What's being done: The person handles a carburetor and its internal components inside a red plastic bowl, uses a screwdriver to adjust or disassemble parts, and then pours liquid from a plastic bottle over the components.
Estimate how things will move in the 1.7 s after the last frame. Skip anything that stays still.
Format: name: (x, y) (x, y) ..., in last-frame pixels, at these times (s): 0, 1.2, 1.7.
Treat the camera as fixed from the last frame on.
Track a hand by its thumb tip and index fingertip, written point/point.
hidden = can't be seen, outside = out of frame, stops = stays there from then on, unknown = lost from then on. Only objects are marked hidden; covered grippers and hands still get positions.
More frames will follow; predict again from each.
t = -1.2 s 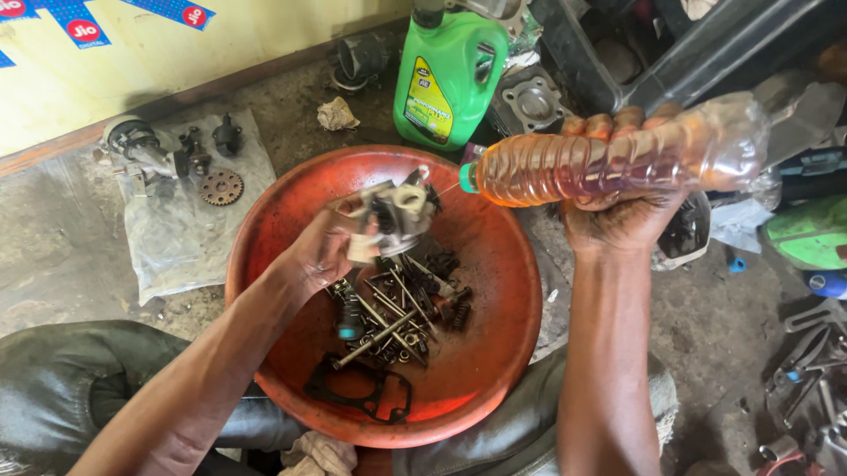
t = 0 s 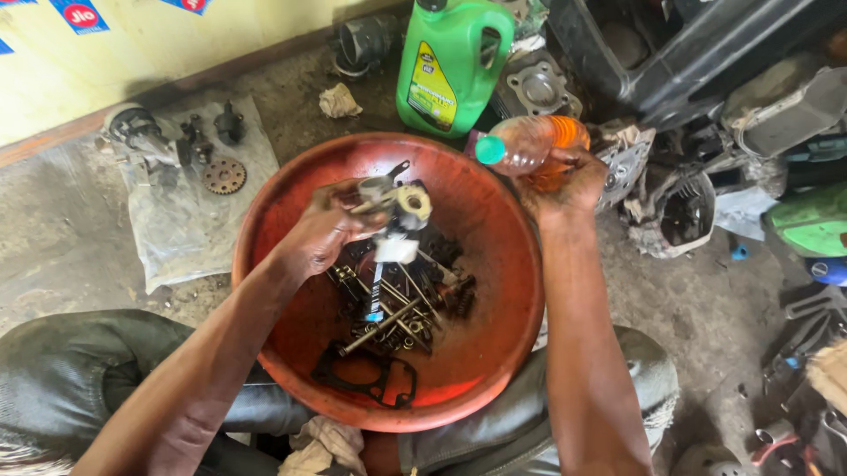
metal carburetor: (394, 216) (416, 195) (376, 173)
left hand: (379, 223)/(383, 190) (406, 229)/(407, 158) (380, 193)/(348, 145)
right hand: (563, 145)/(542, 124) (549, 149)/(528, 135) (567, 151)/(544, 132)

